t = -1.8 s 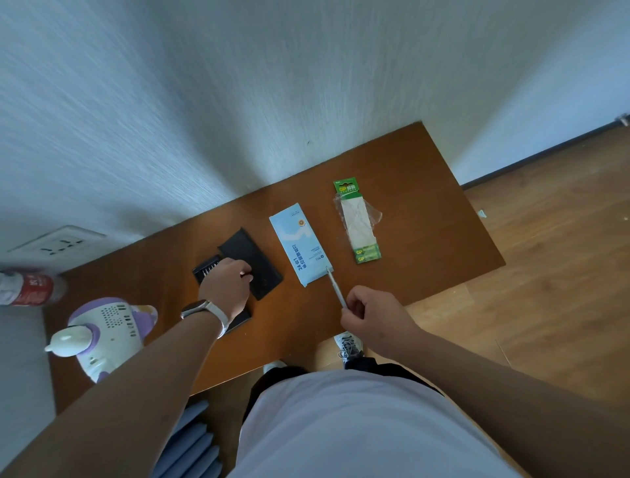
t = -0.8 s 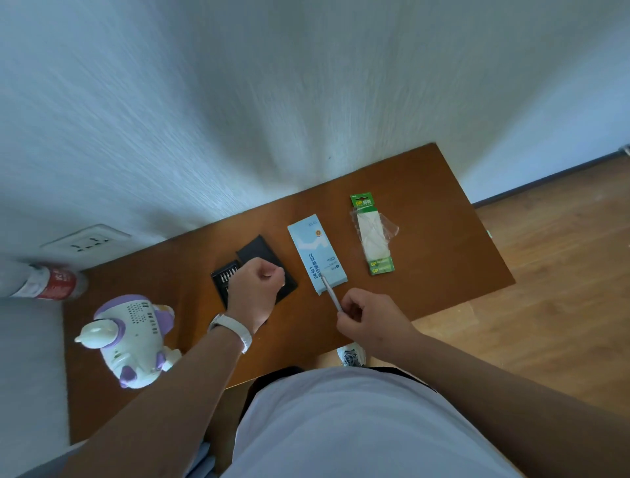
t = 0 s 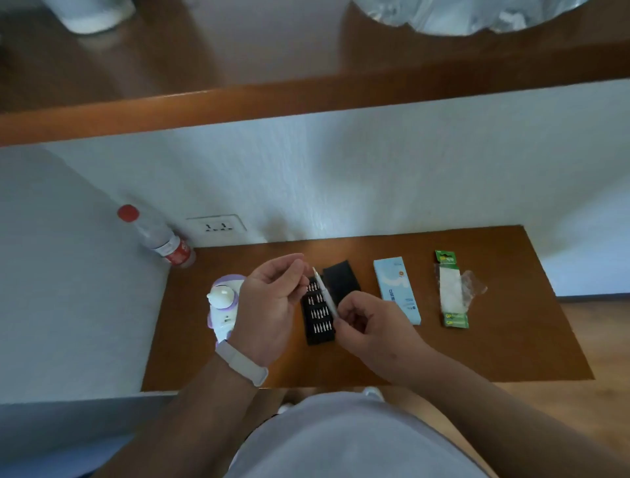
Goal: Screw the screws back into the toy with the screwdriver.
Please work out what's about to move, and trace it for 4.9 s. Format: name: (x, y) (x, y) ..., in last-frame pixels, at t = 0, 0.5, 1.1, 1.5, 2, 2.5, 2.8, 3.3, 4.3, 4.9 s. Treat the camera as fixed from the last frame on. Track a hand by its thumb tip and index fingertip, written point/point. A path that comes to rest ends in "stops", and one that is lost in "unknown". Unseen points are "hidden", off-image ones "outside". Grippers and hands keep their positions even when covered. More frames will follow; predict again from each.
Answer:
white and purple toy airplane: (225, 306) (225, 306) (225, 306) (225, 306) (225, 306) (225, 306) (225, 306) (225, 306) (229, 310) (142, 291)
silver screwdriver handle: (327, 297) (260, 300) (252, 300) (266, 295) (280, 284) (262, 282) (222, 289) (223, 298) (225, 290) (179, 257)
small screwdriver bit: (309, 269) (234, 273) (222, 279) (231, 273) (250, 266) (246, 268) (200, 270) (208, 282) (215, 269) (149, 246)
left hand: (300, 265)/(303, 260) (228, 268)/(243, 278) (218, 268)/(231, 278) (230, 259)/(238, 270) (244, 255)/(257, 264) (237, 261)/(252, 262) (209, 276)/(223, 271) (203, 304)/(202, 300) (214, 306)/(224, 296) (94, 277)/(145, 258)
right hand: (331, 322)/(337, 327) (266, 323)/(271, 329) (260, 321)/(264, 328) (271, 311)/(276, 309) (288, 295)/(290, 303) (267, 284)/(258, 300) (233, 286)/(211, 310) (230, 297)/(215, 315) (224, 290)/(229, 306) (186, 263)/(198, 282)

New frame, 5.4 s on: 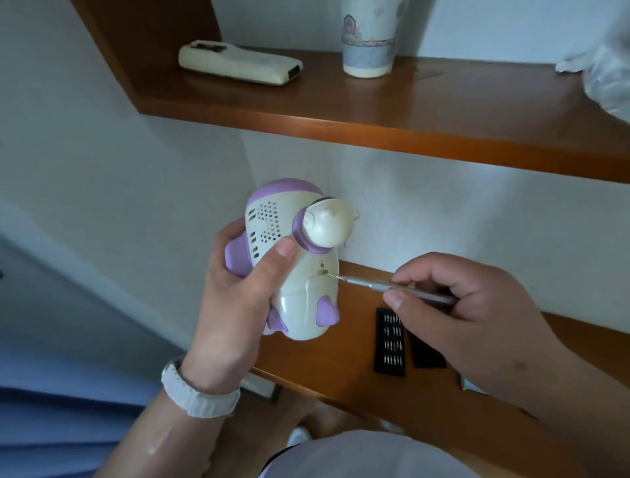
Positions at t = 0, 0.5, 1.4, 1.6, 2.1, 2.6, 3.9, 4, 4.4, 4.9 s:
white and purple toy airplane: (293, 258) (289, 247) (306, 248) (307, 248) (318, 248) (318, 242) (337, 238) stops
silver screwdriver handle: (394, 289) (399, 278) (401, 279) (399, 279) (407, 281) (398, 279) (418, 271) (419, 271) (423, 264) (418, 262)
small screwdriver bit: (337, 277) (337, 265) (349, 271) (349, 270) (356, 270) (352, 266) (370, 258) (373, 259) (375, 253) (374, 253)
left hand: (291, 240)/(264, 217) (298, 241)/(245, 200) (327, 249)/(271, 198) (331, 248)/(274, 197) (341, 246)/(293, 199) (332, 243)/(296, 196) (350, 234)/(319, 192) (353, 234)/(322, 194) (356, 226)/(325, 191) (354, 225)/(320, 191)
right hand: (390, 299)/(386, 294) (379, 285)/(389, 297) (389, 280)/(392, 288) (389, 277)/(390, 290) (393, 290)/(391, 287) (381, 286)/(380, 272) (401, 267)/(402, 275) (400, 272)/(403, 267) (406, 264)/(407, 265) (404, 268)/(403, 261)

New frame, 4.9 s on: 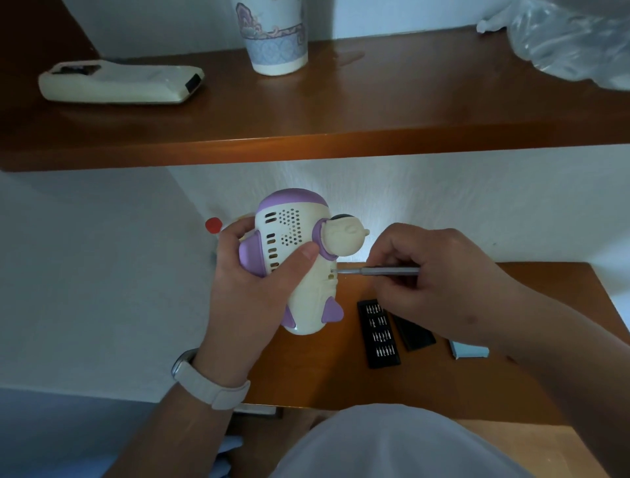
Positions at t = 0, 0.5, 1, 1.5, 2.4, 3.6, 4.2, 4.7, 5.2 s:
white and purple toy airplane: (296, 258) (293, 257) (300, 261) (306, 270) (304, 302) (310, 323) (306, 324) (301, 323) (301, 323)
silver screwdriver handle: (388, 271) (384, 269) (390, 270) (396, 279) (387, 310) (354, 327) (353, 330) (343, 324) (349, 319)
small screwdriver bit: (340, 271) (337, 270) (343, 272) (347, 282) (344, 311) (342, 316) (342, 317) (330, 312) (336, 307)
left hand: (309, 250)/(263, 215) (304, 248)/(257, 216) (313, 252)/(264, 217) (322, 260)/(267, 227) (314, 294)/(270, 261) (300, 314)/(299, 311) (295, 314)/(297, 312) (271, 321)/(271, 317) (345, 324)/(352, 319)
right hand: (375, 279)/(372, 275) (372, 279)/(371, 270) (373, 272)/(372, 271) (382, 281)/(383, 291) (370, 313)/(372, 313) (363, 330)/(352, 342) (358, 334)/(346, 344) (347, 330)/(341, 343) (350, 323)/(347, 335)

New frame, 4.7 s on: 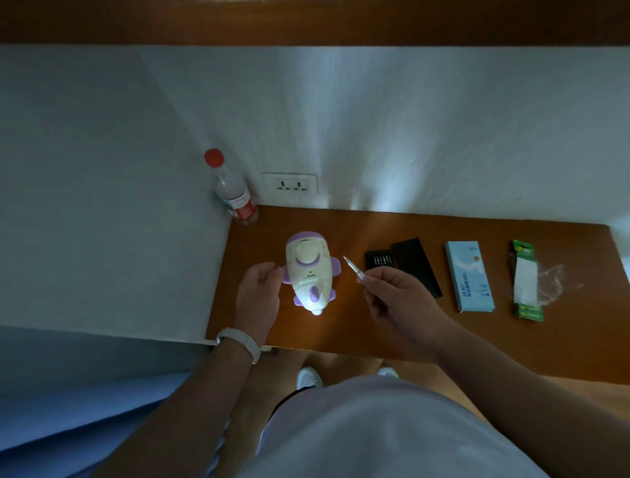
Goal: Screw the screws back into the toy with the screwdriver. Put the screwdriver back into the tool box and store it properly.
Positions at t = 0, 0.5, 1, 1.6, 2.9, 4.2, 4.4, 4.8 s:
silver screwdriver handle: (359, 273) (369, 268) (434, 273) (445, 291) (373, 274) (374, 284) (373, 285) (369, 276)
small screwdriver bit: (346, 259) (357, 254) (412, 238) (453, 260) (394, 269) (381, 274) (382, 274) hidden
black screwdriver bit tray: (380, 261) (380, 261) (380, 261) (380, 261) (380, 261) (380, 261) (380, 261) (387, 278)
left hand: (278, 266)/(279, 262) (363, 272)/(371, 268) (420, 254)/(426, 257) (448, 267)/(459, 271) (376, 277)/(373, 275) (371, 281)/(367, 278) (370, 281)/(367, 277) (375, 279)/(363, 275)
right hand: (363, 279)/(357, 292) (371, 272)/(366, 284) (442, 263)/(437, 273) (453, 254)/(450, 260) (396, 266)/(395, 269) (384, 272)/(394, 272) stops

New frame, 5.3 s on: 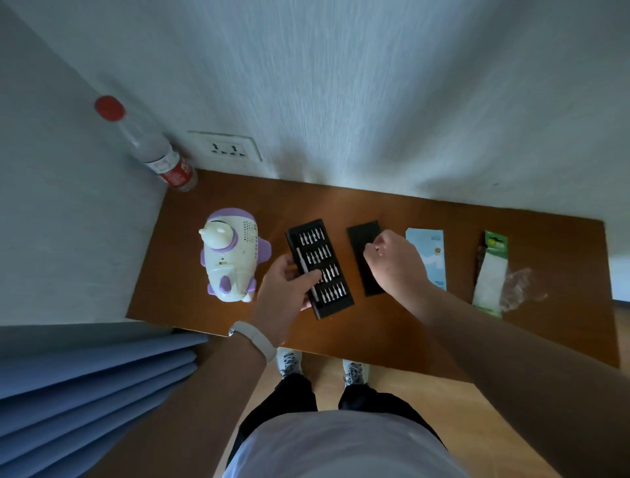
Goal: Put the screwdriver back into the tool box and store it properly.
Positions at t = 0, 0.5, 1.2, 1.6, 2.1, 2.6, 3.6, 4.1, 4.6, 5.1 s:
silver screwdriver handle: (307, 273) (297, 279) (304, 268) (317, 246) (367, 239) (384, 231) (386, 259) (393, 273) (396, 345) (375, 343)
black screwdriver bit tray: (320, 268) (310, 276) (326, 275) (370, 260) (493, 249) (558, 257) (595, 332) outside outside outside
black tool box cover: (367, 251) (365, 253) (392, 266) (453, 263) outside outside outside outside outside outside
left hand: (318, 272)/(310, 260) (308, 279)/(301, 262) (314, 269)/(310, 251) (331, 247)/(324, 231) (369, 214)/(365, 202) (382, 208)/(375, 188) (403, 244)/(390, 211) (432, 268)/(420, 234) (373, 301)/(367, 266) (341, 309)/(332, 288)
right hand: (368, 243)/(373, 248) (351, 263)/(382, 245) (378, 278)/(377, 233) (423, 229)/(408, 223) (521, 298)/(498, 242) (526, 328)/(519, 248) (498, 339)/(491, 252) (509, 351)/(488, 264) (516, 388)/(491, 297) (510, 302)/(540, 269)

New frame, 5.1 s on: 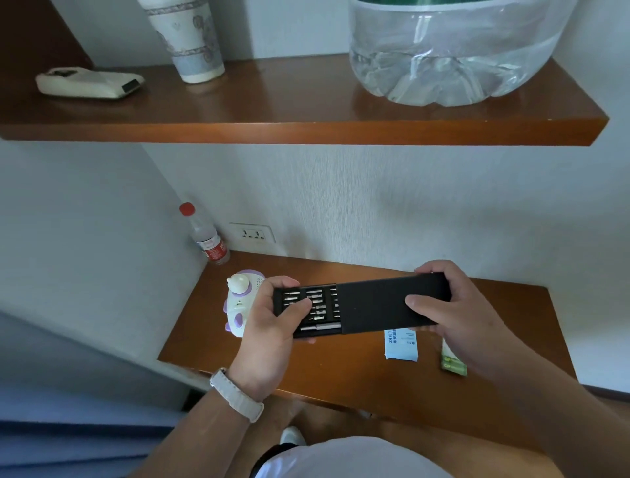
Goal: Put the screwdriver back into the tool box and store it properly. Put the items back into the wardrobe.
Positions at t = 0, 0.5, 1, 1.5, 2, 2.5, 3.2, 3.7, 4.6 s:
black screwdriver bit tray: (315, 310) (302, 316) hidden hidden hidden hidden hidden hidden hidden
black tool box cover: (392, 303) (370, 307) (334, 319) (347, 288) (339, 290) (346, 293) (371, 297) (354, 298) (319, 310)
light blue box: (401, 341) (401, 341) (401, 341) (401, 341) (401, 341) (401, 341) (401, 341) (401, 341) (394, 314)
green and white battery package: (453, 360) (453, 360) (453, 360) (453, 360) (453, 360) (453, 360) (454, 310) (401, 291) (383, 298)
left hand: (303, 304)/(297, 288) (310, 308)/(297, 292) (326, 311)/(312, 295) (328, 281)/(328, 270) (346, 285)/(348, 276) (355, 290)/(355, 280) (380, 293)/(376, 283) (364, 297)/(360, 285) (324, 310)/(327, 297)
right hand: (403, 301)/(412, 277) (381, 302)/(391, 279) (349, 315)/(361, 296) (366, 289)/(373, 288) (344, 302)/(352, 310) (421, 339)/(419, 342) (437, 351)/(469, 356) (388, 337)/(414, 334) (383, 341)/(418, 340)

